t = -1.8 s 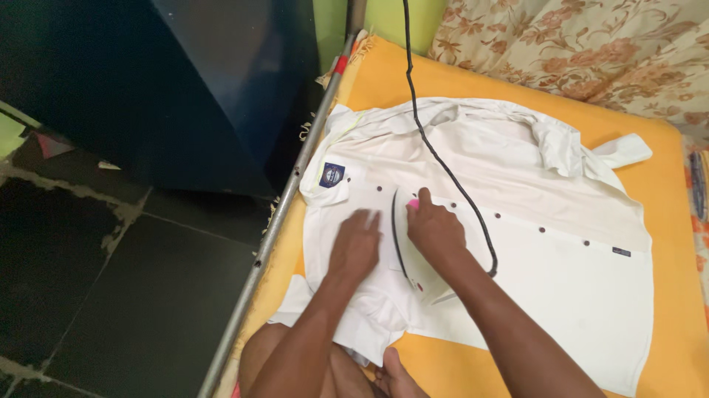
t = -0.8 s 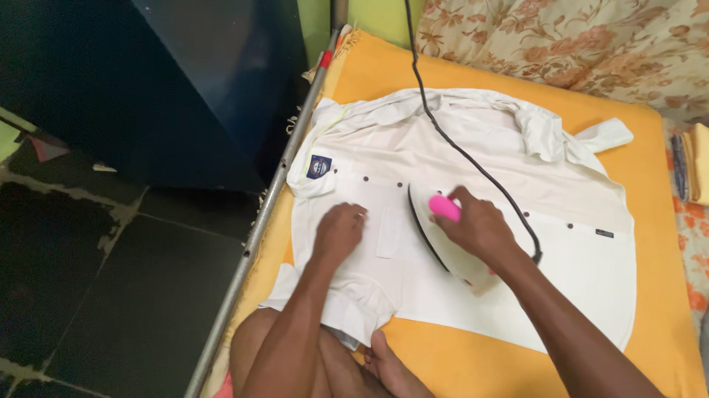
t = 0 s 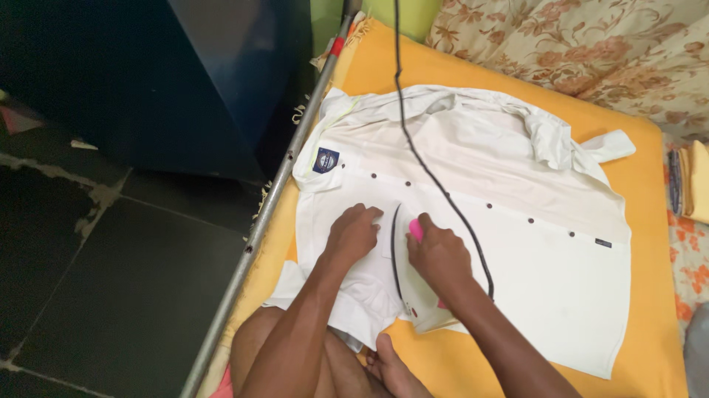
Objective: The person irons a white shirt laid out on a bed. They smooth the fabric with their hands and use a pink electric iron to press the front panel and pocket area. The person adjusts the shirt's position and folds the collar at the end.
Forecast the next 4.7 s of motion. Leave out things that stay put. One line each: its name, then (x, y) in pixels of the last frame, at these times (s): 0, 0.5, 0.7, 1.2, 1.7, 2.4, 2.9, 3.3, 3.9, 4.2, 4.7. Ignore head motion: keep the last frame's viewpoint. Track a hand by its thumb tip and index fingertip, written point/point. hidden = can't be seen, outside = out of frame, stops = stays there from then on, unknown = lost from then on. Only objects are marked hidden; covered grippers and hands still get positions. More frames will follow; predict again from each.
pink and white electric iron: (430, 268) (447, 250) (421, 216) (424, 232) (459, 258) (485, 261) (477, 254) (478, 251) (480, 248) (526, 276) (562, 291)
left hand: (375, 227)/(379, 215) (383, 235)/(373, 212) (345, 213)/(337, 207) (348, 211)/(343, 208) (381, 235)/(383, 217) (389, 261)/(389, 219) (389, 243)/(391, 220) (387, 238)/(391, 220) (377, 227)/(387, 223) (380, 230)/(382, 230) (435, 240)/(425, 206)
right hand: (408, 238)/(420, 226) (429, 230)/(438, 209) (405, 204)/(401, 183) (410, 227)/(402, 206) (445, 260)/(431, 237) (471, 252)/(465, 227) (452, 240)/(445, 223) (460, 242)/(448, 223) (457, 236)/(448, 217) (502, 253)/(500, 235) (529, 262)/(529, 245)

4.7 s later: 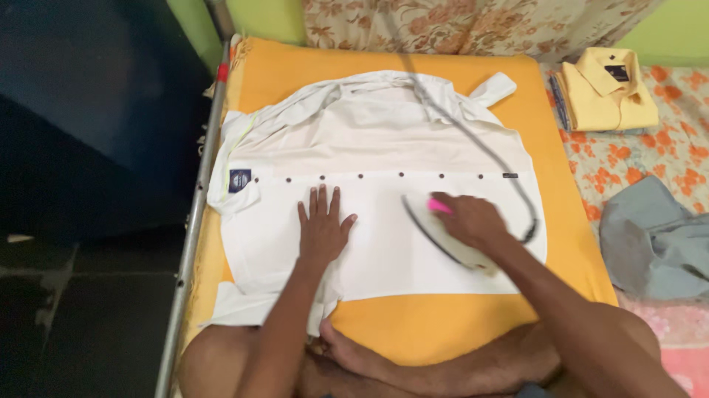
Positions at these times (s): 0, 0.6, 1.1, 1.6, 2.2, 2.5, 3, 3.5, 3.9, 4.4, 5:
pink and white electric iron: (456, 230) (463, 226) (521, 227) (534, 214) (553, 230) (556, 239) (562, 245) (606, 217) (588, 188) stops
white button-up shirt: (377, 190) (377, 190) (377, 190) (377, 190) (377, 190) (377, 190) (377, 190) (377, 190) (390, 194) (374, 186) (371, 214)
left hand: (354, 218)/(336, 190) (353, 211)/(337, 185) (351, 210)/(337, 188) (352, 210)/(338, 188) (351, 210)/(339, 188) (351, 210)/(340, 190) (350, 217)/(339, 191) (437, 310)/(447, 296) (245, 150)/(252, 141) (270, 91)/(274, 90) (277, 155)/(279, 120)
right hand: (435, 212)/(434, 196) (439, 203)/(447, 188) (502, 197)/(514, 188) (516, 187)/(525, 177) (535, 201)/(544, 192) (531, 229)/(548, 220) (551, 274)/(553, 253) (598, 240)/(595, 221) (501, 148)/(503, 134) (438, 92)/(448, 86) (501, 236)/(490, 217)

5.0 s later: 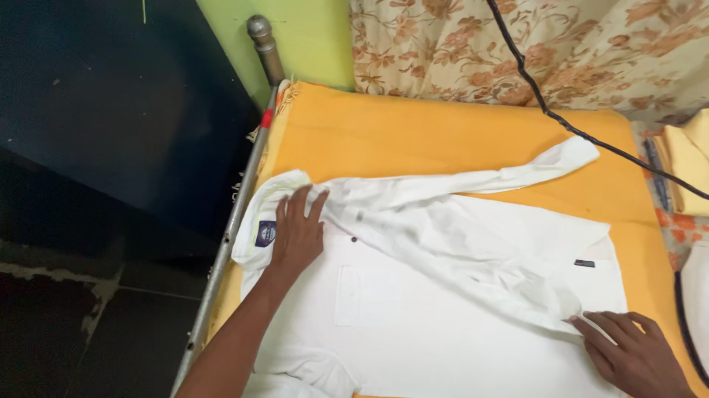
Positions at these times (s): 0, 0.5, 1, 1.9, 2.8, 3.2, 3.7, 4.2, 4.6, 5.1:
white button-up shirt: (421, 287) (449, 297) (469, 296) (455, 313) (473, 271) (464, 269) (463, 247) (461, 242) (483, 230) (485, 234)
left hand: (322, 224)/(324, 191) (339, 222)/(350, 211) (404, 222)/(401, 207) (337, 262)/(340, 245) (355, 149)/(336, 162) (322, 145)/(319, 154) (317, 133)/(311, 121) (400, 153)/(394, 136) (378, 92)/(370, 83) (393, 157)/(414, 115)
right hand: (587, 339)/(573, 313) (569, 388)/(566, 372) (551, 228)/(531, 194) (478, 326)/(491, 316) (574, 248)/(576, 258) (558, 243)/(571, 253) (582, 151)/(592, 155) (570, 168)/(566, 160) (579, 164)/(573, 156) (574, 161)/(577, 148)

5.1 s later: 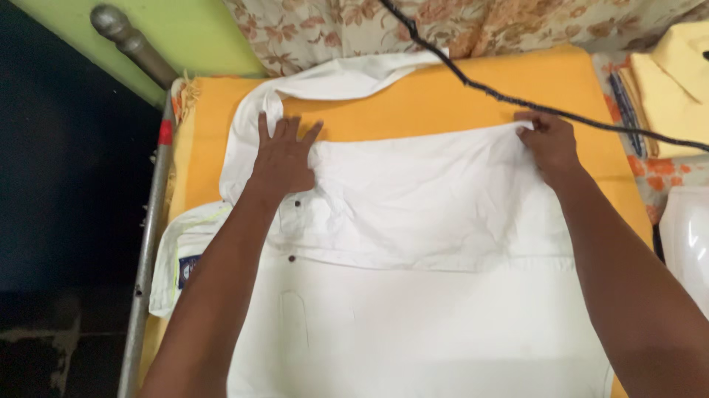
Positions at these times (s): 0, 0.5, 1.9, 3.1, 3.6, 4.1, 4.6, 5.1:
white button-up shirt: (393, 265) (384, 268) (377, 290) (370, 288) (383, 275) (376, 284) (346, 288) (290, 256)
left hand: (308, 169)/(319, 118) (268, 267)/(261, 261) (211, 332)/(219, 324) (239, 262)/(240, 248) (205, 228)/(213, 212) (195, 301)/(206, 289) (177, 268)/(166, 250) (167, 269)/(156, 257)
right hand: (516, 133)/(518, 118) (478, 291)/(479, 272) (548, 324)/(539, 307) (496, 269)/(487, 239) (510, 206)/(509, 185) (577, 265)/(565, 249) (280, 201)/(269, 185) (234, 172)/(213, 159)

